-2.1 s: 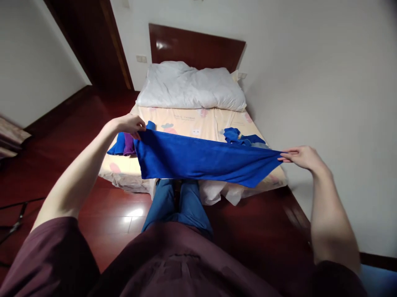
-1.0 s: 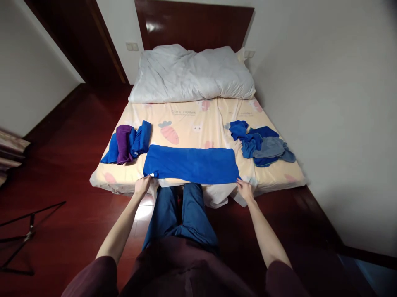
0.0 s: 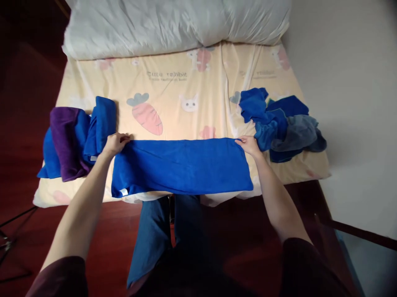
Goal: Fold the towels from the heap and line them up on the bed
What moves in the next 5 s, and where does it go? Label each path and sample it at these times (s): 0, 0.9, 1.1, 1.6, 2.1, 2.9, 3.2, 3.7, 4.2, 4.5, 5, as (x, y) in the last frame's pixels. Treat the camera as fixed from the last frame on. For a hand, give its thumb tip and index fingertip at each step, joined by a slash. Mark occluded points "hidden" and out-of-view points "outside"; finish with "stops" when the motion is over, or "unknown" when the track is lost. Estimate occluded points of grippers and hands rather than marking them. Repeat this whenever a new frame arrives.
blue towel: (182, 166) (185, 157) stops
left hand: (127, 141)/(127, 137) (180, 149)/(178, 138) (158, 142)/(151, 132) (142, 134)/(128, 128) (179, 163)/(175, 151) (148, 201)/(140, 188) (162, 229)/(155, 214) (172, 244)/(168, 226) (163, 242)/(160, 225) (162, 237)/(158, 221) (162, 235)/(158, 219)
right hand: (235, 140)/(236, 139) (182, 147)/(183, 137) (210, 140)/(215, 131) (237, 135)/(245, 129) (196, 161)/(200, 149) (227, 187)/(233, 177) (205, 234)/(201, 222) (211, 230)/(207, 221) (193, 208)/(192, 206) (189, 193)/(186, 194) (190, 180)/(185, 180)

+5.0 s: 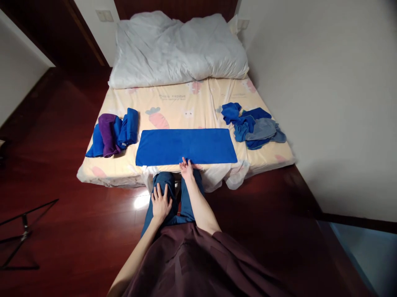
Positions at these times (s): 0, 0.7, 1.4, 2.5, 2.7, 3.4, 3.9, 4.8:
blue towel: (186, 146) (187, 148) (187, 150) (187, 148) (187, 143) (181, 129) (173, 130) (178, 157)
left hand: (170, 198)/(166, 186) (185, 134)/(185, 132) (188, 130)/(185, 133) (186, 123)/(186, 128) (186, 116)/(186, 122) (137, 95)/(131, 107) (117, 98)/(114, 106) (134, 128)/(129, 131)
right hand: (189, 160)/(186, 159) (192, 162)/(188, 168) (189, 163)/(189, 162) (190, 164)/(188, 163) (194, 160)/(190, 160) (229, 105)/(229, 117) (218, 96)/(226, 106) (209, 118)/(221, 121)

